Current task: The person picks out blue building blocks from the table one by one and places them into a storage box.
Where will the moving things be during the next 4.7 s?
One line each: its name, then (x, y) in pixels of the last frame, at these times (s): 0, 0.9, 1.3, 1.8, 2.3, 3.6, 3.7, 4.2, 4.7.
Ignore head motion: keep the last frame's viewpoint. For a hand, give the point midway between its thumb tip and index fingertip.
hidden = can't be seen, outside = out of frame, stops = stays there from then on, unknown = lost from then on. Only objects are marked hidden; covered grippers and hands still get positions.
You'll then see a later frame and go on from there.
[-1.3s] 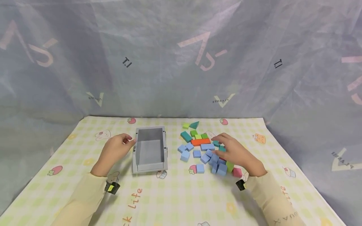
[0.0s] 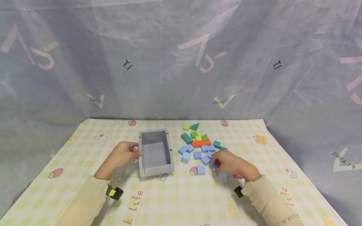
small blue block: (215, 168) (216, 166) (214, 156) (191, 147) (164, 153) (163, 165) stops
right hand: (213, 171) (215, 167) (214, 156) (191, 149) (164, 155) (158, 162) (158, 161) (180, 142) (195, 150)

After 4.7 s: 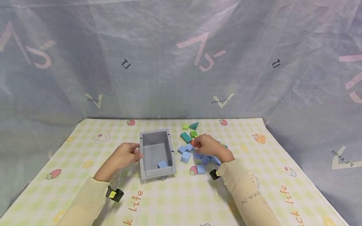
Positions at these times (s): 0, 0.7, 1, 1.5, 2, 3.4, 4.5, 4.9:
small blue block: (197, 155) (197, 154) (197, 151) (191, 136) (170, 146) (160, 155) stops
right hand: (195, 150) (194, 156) (195, 153) (187, 138) (167, 148) (166, 150) (206, 140) (205, 148)

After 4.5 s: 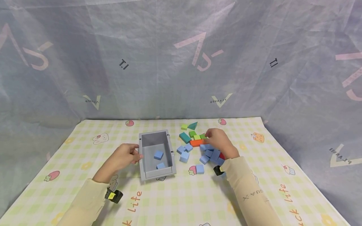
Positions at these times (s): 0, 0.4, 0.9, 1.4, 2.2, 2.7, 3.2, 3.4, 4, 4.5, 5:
long blue block: (206, 147) (206, 147) (204, 148) (204, 148) (202, 148) (205, 139) (182, 134) (172, 139) (161, 153) (152, 160) (152, 160)
right hand: (204, 140) (204, 148) (204, 149) (204, 149) (201, 150) (205, 141) (182, 135) (171, 141) (158, 155) (159, 160) (159, 161)

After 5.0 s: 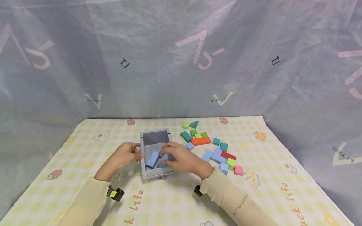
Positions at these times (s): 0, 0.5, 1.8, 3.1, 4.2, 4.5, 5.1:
blue cube block: hidden hidden (185, 156) (191, 150) (171, 144) (167, 150) (162, 157)
right hand: (161, 159) (167, 150) (185, 150) (189, 153) (170, 144) (165, 151) (164, 153)

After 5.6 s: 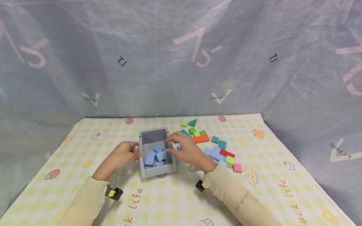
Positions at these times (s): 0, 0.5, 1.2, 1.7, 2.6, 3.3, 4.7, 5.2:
small blue block: (208, 151) (207, 151) (207, 152) (205, 150) (203, 137) (175, 141) (169, 160) (169, 160)
right hand: (166, 147) (183, 135) (207, 151) (205, 153) (203, 138) (173, 142) (164, 155) (164, 154)

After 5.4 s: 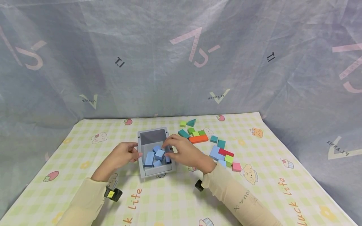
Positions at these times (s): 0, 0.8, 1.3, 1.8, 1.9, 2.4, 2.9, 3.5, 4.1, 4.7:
long blue block: (214, 152) (214, 152) (214, 152) (213, 152) (213, 152) (212, 152) (212, 152) (211, 146) (192, 136) (163, 151)
right hand: (164, 152) (202, 137) (209, 152) (209, 155) (209, 155) (209, 155) (209, 155) (208, 147) (189, 137) (161, 153)

